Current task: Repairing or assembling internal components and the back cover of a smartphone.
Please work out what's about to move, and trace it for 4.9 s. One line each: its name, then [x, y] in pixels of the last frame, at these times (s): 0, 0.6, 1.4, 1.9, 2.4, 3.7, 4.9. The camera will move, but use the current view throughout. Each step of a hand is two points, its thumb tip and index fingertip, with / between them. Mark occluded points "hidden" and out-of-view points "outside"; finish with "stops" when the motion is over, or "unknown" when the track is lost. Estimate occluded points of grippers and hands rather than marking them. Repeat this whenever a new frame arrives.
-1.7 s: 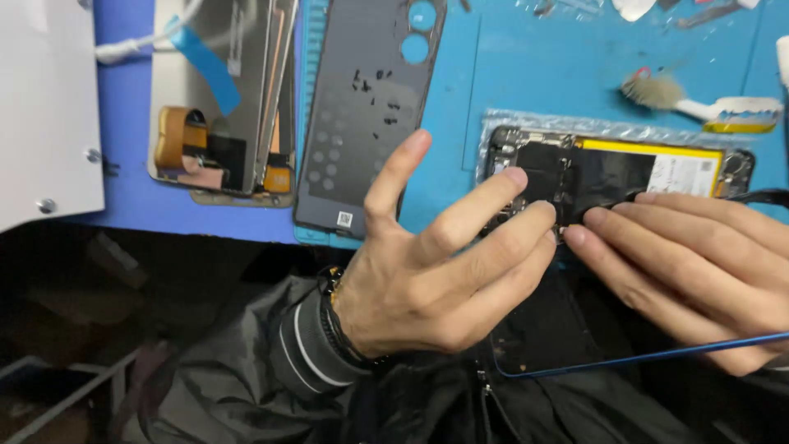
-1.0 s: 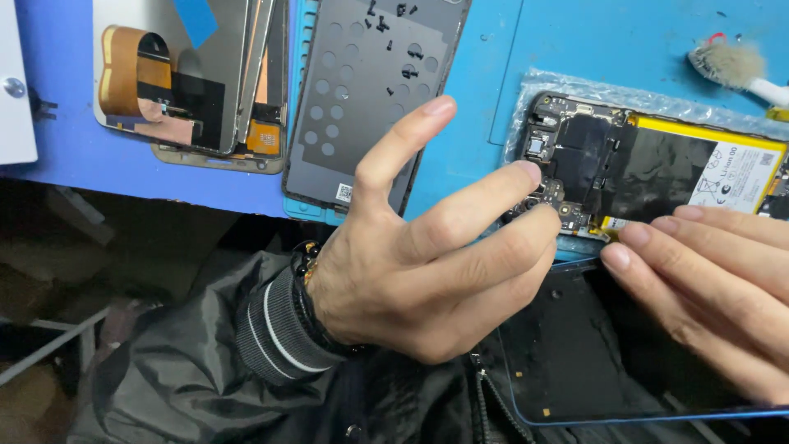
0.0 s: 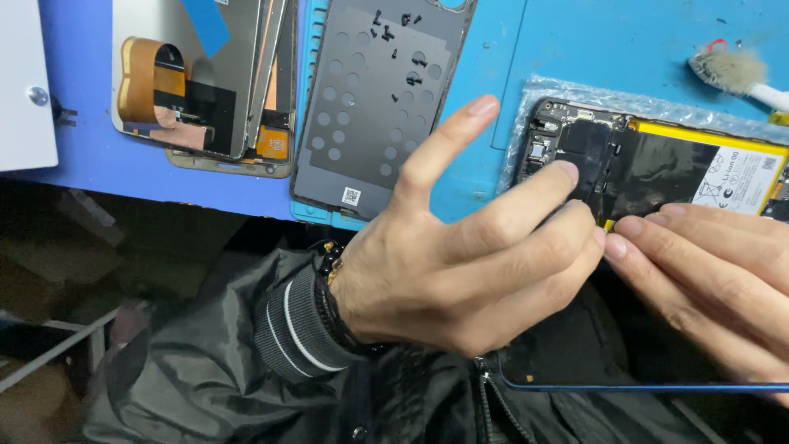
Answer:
opened smartphone with yellow-edged battery: [660, 183] [662, 188] [732, 176] [744, 212] [744, 212] [741, 229] [671, 203]
blue phone midframe with camera lenses: [653, 339] [654, 341] [741, 315] outside [702, 202] [744, 230] [679, 207]
left hand: [586, 231]/[599, 233] [600, 214]/[631, 204] [610, 345]/[620, 303] [598, 243]/[627, 234] [596, 199]/[648, 172] [552, 272]/[715, 134] [549, 275]/[695, 157]
right hand: [650, 284]/[607, 245] [657, 288]/[609, 251] [673, 284]/[635, 236] unknown

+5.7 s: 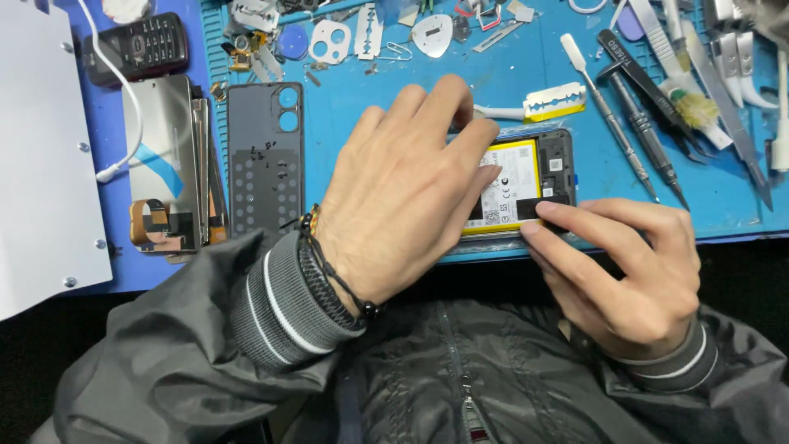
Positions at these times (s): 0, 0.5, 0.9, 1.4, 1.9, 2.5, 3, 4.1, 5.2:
opened smartphone with yellow-edged battery: [483, 189] [494, 192] [480, 203] [484, 198] [457, 318] [450, 368] [452, 368] [447, 379] [442, 380]
blue phone midframe with camera lenses: [483, 189] [495, 192] [480, 203] [485, 197] [453, 319] [445, 370] [448, 369] [442, 380] [437, 382]
bubble wrap sheet: [487, 247] [487, 247] [487, 247] [503, 244] [390, 324] [389, 375] [392, 375] [388, 388] [383, 389]
left hand: [484, 162]/[476, 139] [497, 170]/[490, 130] [508, 164]/[499, 112] [492, 144]/[517, 88] [416, 288]/[365, 167] [385, 296]/[398, 270] [393, 290]/[401, 275] [388, 307]/[399, 289] [394, 322]/[404, 273]
right hand: [541, 244]/[527, 230] [531, 247]/[524, 235] [530, 251]/[520, 239] [581, 235]/[643, 166] [493, 268]/[496, 176] [486, 316]/[484, 250] [492, 317]/[490, 254] [493, 272]/[482, 255] [493, 298]/[475, 244]

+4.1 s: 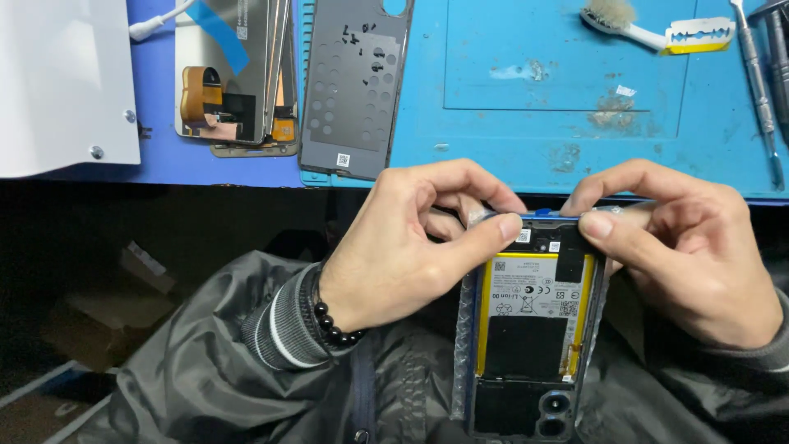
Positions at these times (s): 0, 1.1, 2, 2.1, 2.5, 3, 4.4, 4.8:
opened smartphone with yellow-edged battery: [530, 323] [524, 324] [529, 309] [526, 307] [530, 304] [527, 301] [519, 285] [580, 170]
blue phone midframe with camera lenses: [530, 323] [524, 324] [529, 309] [526, 307] [530, 304] [527, 301] [519, 285] [580, 170]
bubble wrap sheet: [466, 323] [459, 324] [463, 309] [460, 311] [463, 310] [464, 314] [459, 285] [517, 121]
left hand: [508, 234]/[517, 218] [511, 252]/[516, 204] [483, 258]/[491, 252] [479, 273]/[492, 266] [480, 282]/[490, 276] [482, 292]/[490, 294] [475, 322]/[491, 297] [491, 173]/[529, 131]
right hand: [592, 224]/[576, 206] [589, 250]/[575, 191] [593, 282]/[561, 235] [593, 295]/[559, 232] [591, 298]/[558, 251] [589, 290]/[561, 246] [586, 319]/[554, 239] [674, 182]/[618, 128]

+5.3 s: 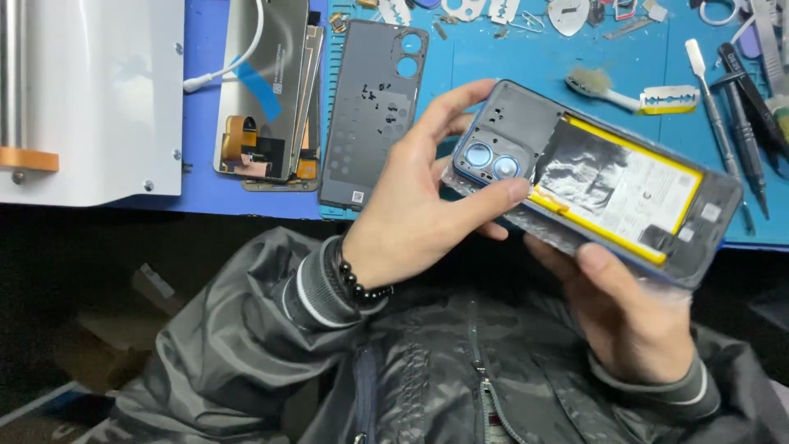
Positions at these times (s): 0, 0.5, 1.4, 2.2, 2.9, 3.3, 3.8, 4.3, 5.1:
opened smartphone with yellow-edged battery: [598, 183] [548, 172] [544, 161] [544, 161] [539, 160] [537, 164] [544, 169] [539, 179] [542, 176]
blue phone midframe with camera lenses: [598, 183] [548, 172] [544, 161] [544, 161] [539, 160] [537, 164] [544, 169] [539, 179] [542, 176]
bubble wrap sheet: [567, 238] [497, 215] [493, 194] [488, 193] [486, 191] [482, 192] [486, 185] [484, 193] [486, 186]
left hand: [516, 198]/[497, 84] [502, 130]/[538, 59] [536, 114]/[542, 52] [547, 111]/[548, 29] [540, 116]/[557, 26] [507, 120]/[540, 46] [524, 140]/[532, 62] [558, 78]/[555, 68] [549, 78]/[537, 63]
right hand: [582, 266]/[609, 173] [583, 374]/[571, 311] [517, 285]/[541, 159] [518, 272]/[533, 164] [519, 273]/[530, 166] [522, 280]/[529, 169] [524, 287]/[541, 172] [503, 281]/[527, 193] [516, 267]/[534, 192]

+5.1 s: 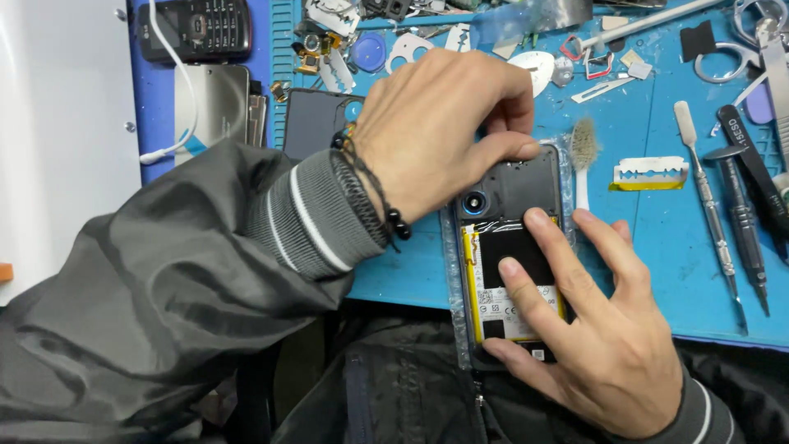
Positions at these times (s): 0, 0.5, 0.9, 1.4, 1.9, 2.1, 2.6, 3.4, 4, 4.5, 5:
opened smartphone with yellow-edged battery: [513, 250] [511, 234] [504, 237] [503, 242] [507, 250] [508, 250] [511, 254] [505, 413] [509, 441] [513, 422] [506, 419]
blue phone midframe with camera lenses: [513, 250] [511, 234] [504, 237] [503, 242] [507, 250] [508, 250] [511, 254] [505, 413] [509, 441] [513, 422] [506, 419]
bubble wrap sheet: [454, 259] [450, 241] [447, 243] [444, 247] [449, 258] [451, 267] [443, 259] [438, 409] [445, 431] [446, 413] [440, 409]
left hand: [517, 149]/[502, 136] [465, 135]/[462, 122] [467, 139]/[461, 126] [447, 140]/[469, 120] [448, 143]/[445, 122] [483, 185]/[440, 111] [466, 192]/[448, 125] [460, 335]/[475, 318] [468, 353]/[475, 364] [464, 354]/[463, 370] [456, 353]/[474, 331]
right hand: [492, 339]/[505, 266] [480, 343]/[511, 243] [466, 295]/[478, 202] [495, 282]/[468, 209] [506, 289]/[475, 215] [489, 281]/[475, 216] [480, 280]/[483, 234] [557, 353]/[536, 302] [530, 342]/[549, 358] [573, 336]/[553, 311] [572, 326]/[552, 311]

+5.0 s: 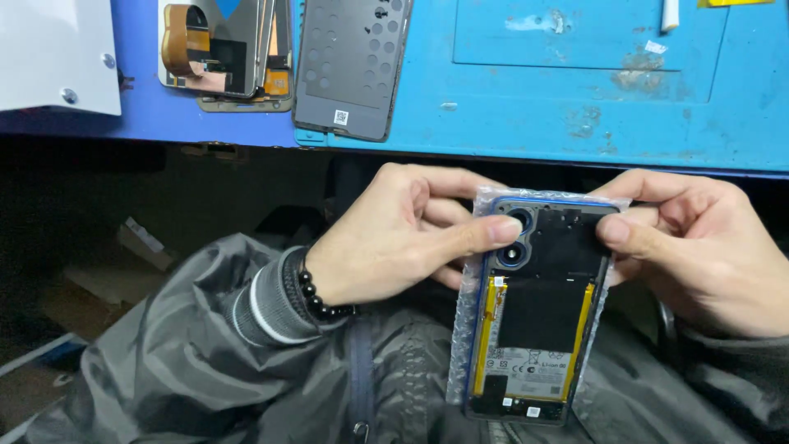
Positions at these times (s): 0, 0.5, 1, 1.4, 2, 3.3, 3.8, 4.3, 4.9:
opened smartphone with yellow-edged battery: [538, 313] [536, 314] [530, 314] [529, 308] [531, 309] [592, 97] [599, 100] [589, 110] [619, 96]
blue phone midframe with camera lenses: [538, 313] [536, 314] [530, 314] [529, 308] [531, 309] [592, 97] [599, 100] [589, 110] [619, 96]
bubble wrap sheet: [465, 308] [466, 309] [461, 310] [458, 309] [462, 309] [624, 26] [624, 26] [624, 26] [655, 29]
left hand: [506, 227]/[515, 219] [526, 195]/[500, 223] [552, 186]/[546, 194] [581, 206]/[559, 218] [585, 232]/[561, 226] [597, 249]/[696, 111] [551, 124]/outside [544, 161]/[578, 22] [544, 164]/[617, 15]
right hand: [609, 227]/[585, 216] [594, 220]/[570, 217] [595, 268]/[581, 266] [600, 271]/[577, 245] [588, 316]/[565, 280] outside [756, 123]/[773, 67] [728, 115]/[740, 67] [698, 11]/outside

